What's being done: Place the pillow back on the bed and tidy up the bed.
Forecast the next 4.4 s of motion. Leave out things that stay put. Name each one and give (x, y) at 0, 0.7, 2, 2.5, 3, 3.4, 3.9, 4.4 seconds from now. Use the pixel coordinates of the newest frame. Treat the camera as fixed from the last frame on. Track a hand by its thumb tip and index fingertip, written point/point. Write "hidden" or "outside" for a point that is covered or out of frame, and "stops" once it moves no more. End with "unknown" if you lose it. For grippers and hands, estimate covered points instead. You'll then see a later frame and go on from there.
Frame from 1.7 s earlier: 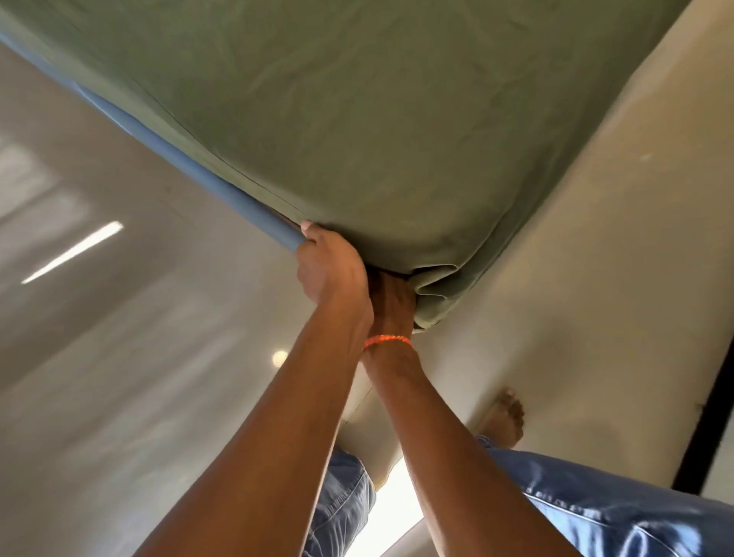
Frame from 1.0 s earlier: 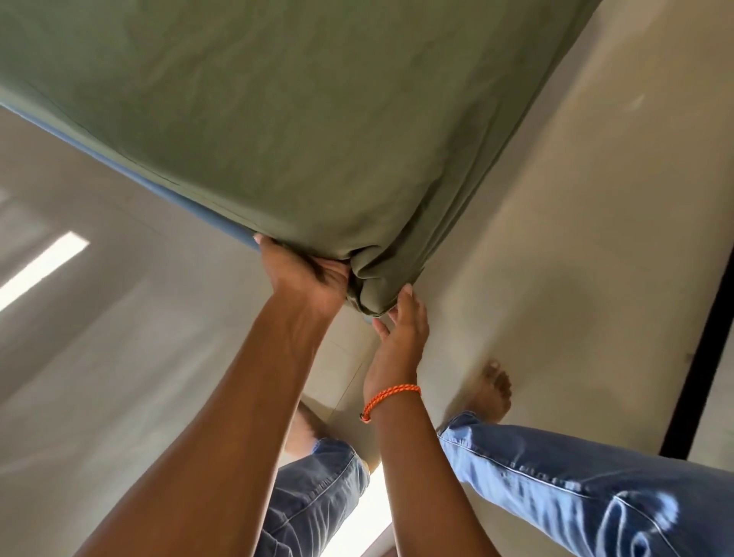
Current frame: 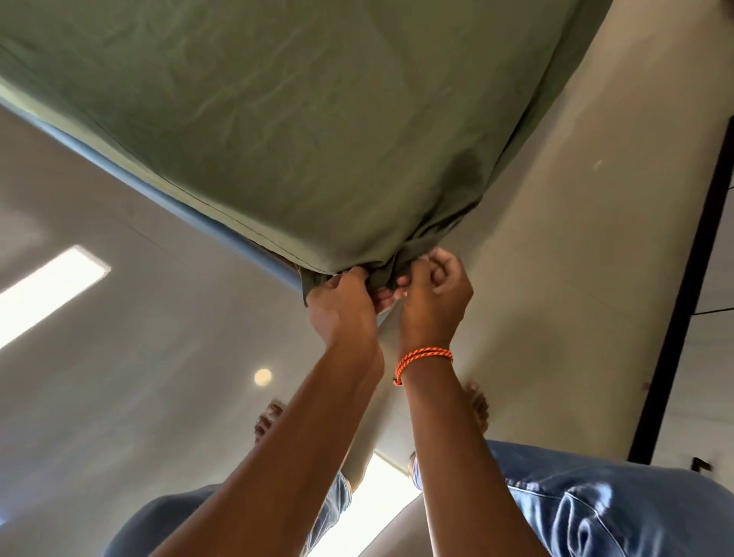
olive green bed sheet: (321, 115) (320, 113) (331, 123) (327, 113) (331, 103) (329, 106) (330, 118) (336, 111)
left hand: (362, 278)/(372, 279) (432, 298)/(414, 253) (324, 280)/(334, 270) (299, 255)/(294, 253) (303, 249)/(291, 250) (303, 246)/(315, 239) (293, 254)/(297, 250) (285, 261)/(284, 255)
right hand: (421, 266)/(418, 256) (433, 239)/(421, 254) (411, 263)/(416, 236) (401, 256)/(400, 265) (379, 281)/(395, 290) (381, 294)/(386, 292) (322, 318)/(320, 295) (325, 294)/(320, 295)

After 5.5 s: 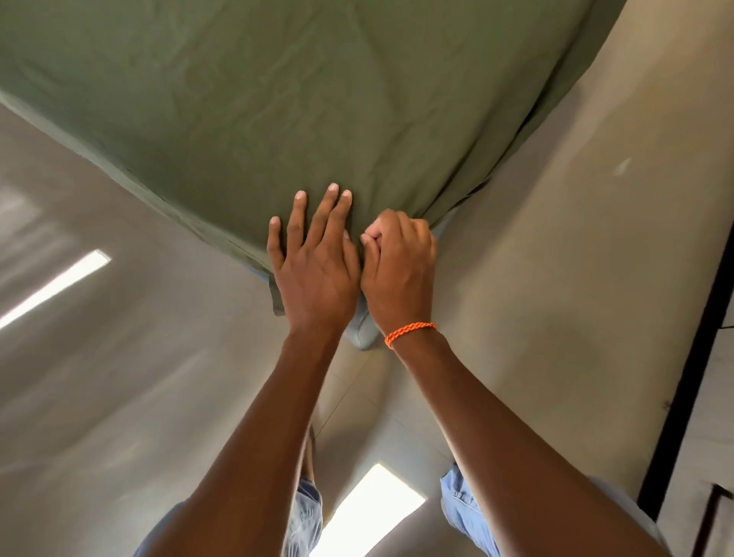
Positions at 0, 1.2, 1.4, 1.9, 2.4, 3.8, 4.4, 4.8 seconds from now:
olive green bed sheet: (321, 109) (376, 9) (377, 5) outside outside outside outside outside
left hand: (340, 232)/(338, 194) (463, 233)/(429, 196) (460, 217)/(429, 193) (442, 178)/(441, 187) (510, 156)/(471, 129) (485, 114)/(471, 134) (467, 146)/(467, 155) (457, 171)/(435, 193)
right hand: (370, 233)/(372, 243) (491, 179)/(457, 154) (475, 157)/(442, 161) (500, 141)/(467, 152) (507, 119)/(510, 118) (529, 94)/(501, 92) (508, 111)/(478, 113) (509, 98)/(489, 112)

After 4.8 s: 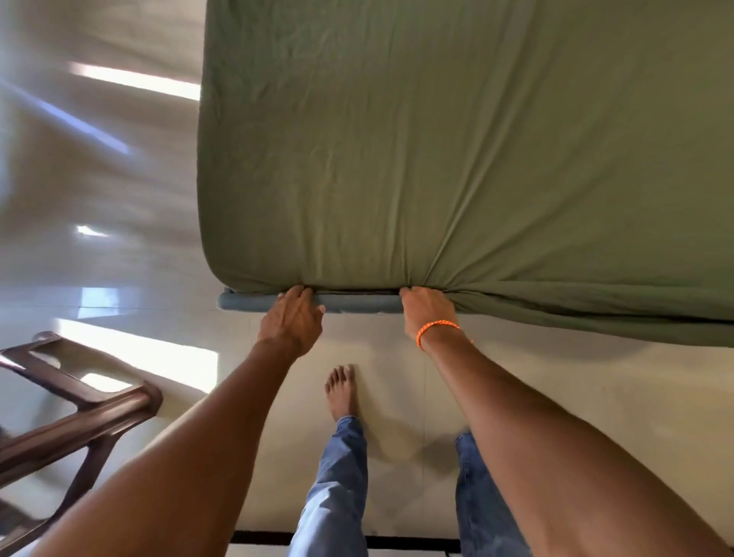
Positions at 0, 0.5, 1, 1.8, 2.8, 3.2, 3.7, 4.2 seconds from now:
olive green bed sheet: (459, 155) (494, 172) (524, 183) (560, 139) (582, 152) (637, 159) (692, 156) (685, 150)
left hand: (319, 305)/(309, 298) (317, 288)/(308, 295) (497, 322)/(507, 292) (513, 299)/(495, 302) (556, 317)/(553, 294) (629, 319)/(644, 289) (657, 274)/(663, 271) (681, 308)/(666, 302)
right hand: (417, 306)/(407, 297) (483, 346)/(491, 315) (569, 306)/(561, 302) (550, 329)/(555, 305) (591, 305)/(579, 289) (703, 312)/(695, 285) outside/(731, 256) (716, 311)/(708, 297)

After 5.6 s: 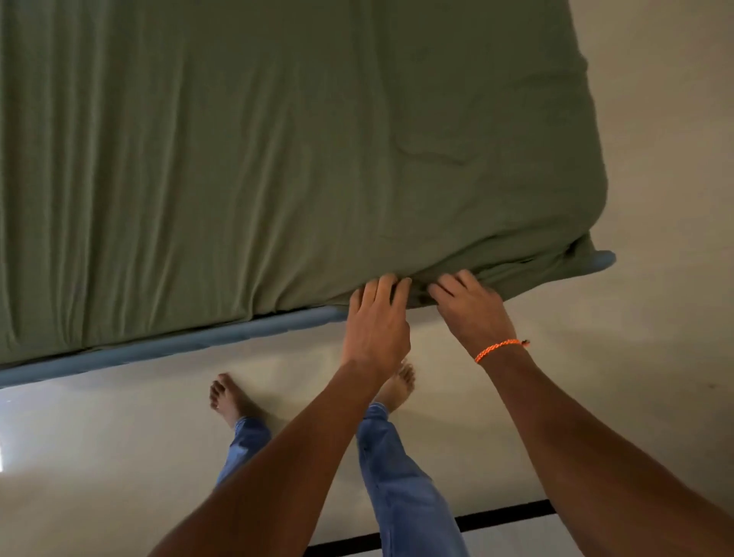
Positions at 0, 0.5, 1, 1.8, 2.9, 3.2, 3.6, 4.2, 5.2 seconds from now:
olive green bed sheet: (292, 161) (300, 145) (305, 136) (356, 136) (402, 105) (414, 102) (430, 93) (356, 92) (324, 105)
left hand: (396, 322)/(401, 283) (419, 312)/(406, 281) (406, 305)/(401, 290) (444, 302)/(419, 292) (560, 253)/(540, 264) (538, 195)/(506, 204) (532, 187)/(522, 206) (575, 194)/(561, 202) (524, 233)/(516, 239)
right hand: (448, 301)/(436, 289) (455, 303)/(457, 281) (440, 302)/(446, 282) (507, 287)/(504, 271) (575, 246)/(570, 257) (591, 169)/(613, 173) (615, 165)/(609, 178) (614, 192)/(608, 199) (564, 210)/(568, 225)

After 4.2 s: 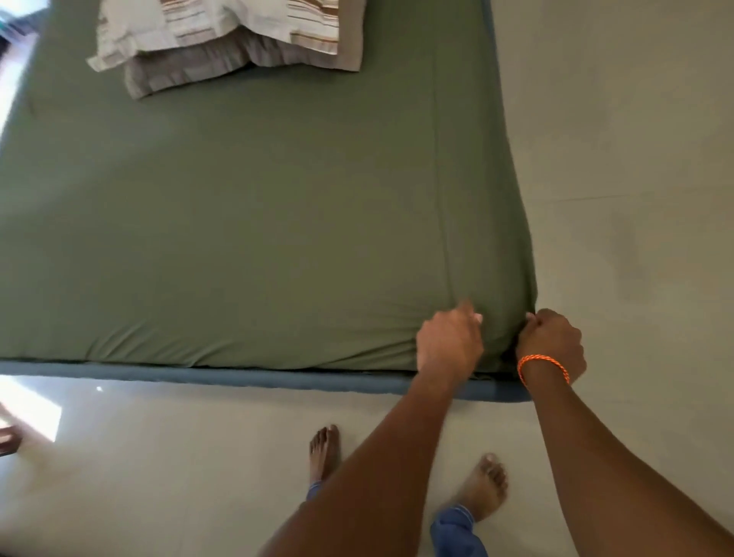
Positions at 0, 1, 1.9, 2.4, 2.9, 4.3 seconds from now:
olive green bed sheet: (264, 207) (230, 216) (285, 218) (312, 223) (342, 209) (329, 189)
left hand: (474, 314)/(467, 319) (408, 344)/(404, 348) (431, 354)/(425, 358) (472, 349)/(483, 329) (496, 353)/(512, 315) (532, 312)/(518, 296)
right hand: (541, 318)/(539, 324) (451, 328)/(456, 345) (507, 315)/(515, 336) (528, 342)/(528, 346) (525, 330)/(504, 333) (517, 327)/(507, 331)

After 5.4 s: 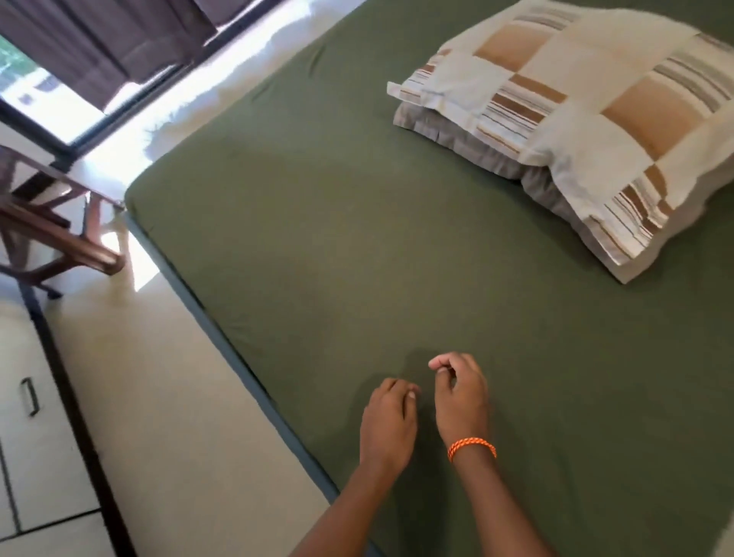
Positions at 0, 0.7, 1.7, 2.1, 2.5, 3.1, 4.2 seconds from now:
olive green bed sheet: (401, 253) (401, 253) (401, 253) (401, 253) (401, 253) outside outside
left hand: (409, 391)/(420, 393) outside outside outside outside outside outside
right hand: (449, 373)/(433, 370) outside outside outside outside outside outside

